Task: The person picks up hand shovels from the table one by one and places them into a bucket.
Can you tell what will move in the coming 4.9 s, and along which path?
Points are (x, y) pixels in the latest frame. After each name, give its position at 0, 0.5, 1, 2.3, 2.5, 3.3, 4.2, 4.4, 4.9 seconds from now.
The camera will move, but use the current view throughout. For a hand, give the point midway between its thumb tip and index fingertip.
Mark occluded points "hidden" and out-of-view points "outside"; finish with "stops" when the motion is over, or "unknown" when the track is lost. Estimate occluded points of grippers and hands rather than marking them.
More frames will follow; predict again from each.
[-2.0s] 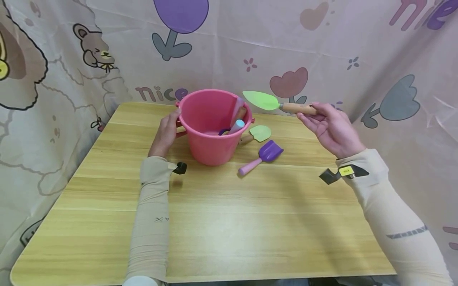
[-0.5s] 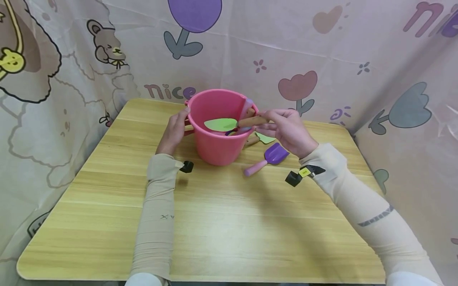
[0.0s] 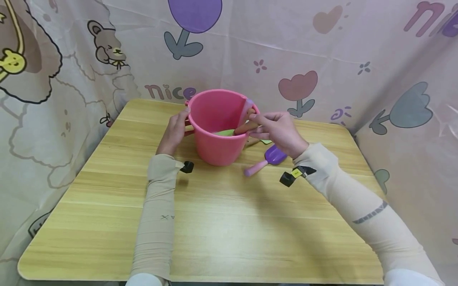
purple shovel with pink handle: (266, 161) (266, 161) (266, 161) (266, 161) (266, 161) (271, 159) (278, 157) (279, 157) (283, 157)
right hand: (242, 119) (236, 122) (230, 128) (275, 134) (271, 148) (241, 177) (270, 173) (279, 168) (292, 169)

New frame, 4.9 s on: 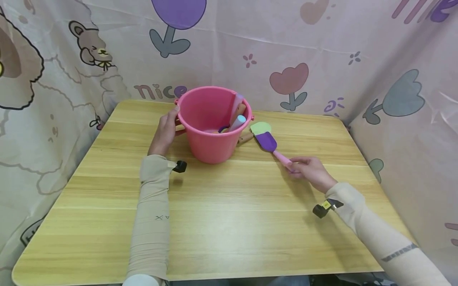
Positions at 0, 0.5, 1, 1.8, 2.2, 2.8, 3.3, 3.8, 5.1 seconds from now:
purple shovel with pink handle: (275, 152) (277, 152) (279, 149) (283, 136) (285, 128) (286, 112) (273, 106) (249, 111) (222, 128)
right hand: (285, 164) (293, 161) (296, 157) (308, 142) (314, 134) (319, 117) (306, 109) (279, 107) (242, 115)

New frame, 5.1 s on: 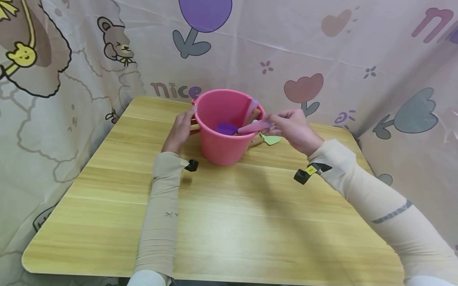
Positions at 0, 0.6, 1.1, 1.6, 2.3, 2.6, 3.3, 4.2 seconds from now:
pale green trowel with wooden handle: (263, 139) (263, 139) (263, 139) (263, 139) (263, 139) (263, 139) (275, 136) (284, 141)
right hand: (259, 119) (248, 121) (238, 128) (243, 130) (280, 130) (268, 138) (245, 142) (266, 149)

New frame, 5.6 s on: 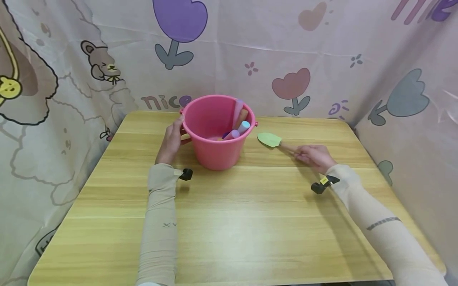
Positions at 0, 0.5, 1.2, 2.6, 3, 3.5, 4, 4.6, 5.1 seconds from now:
pale green trowel with wooden handle: (281, 145) (289, 140) (293, 127) (239, 116) (228, 121) (224, 127) (224, 129) (220, 133) (220, 135)
right hand: (293, 149) (306, 141) (314, 127) (272, 107) (258, 109) (248, 110) (240, 113) (235, 118) (232, 122)

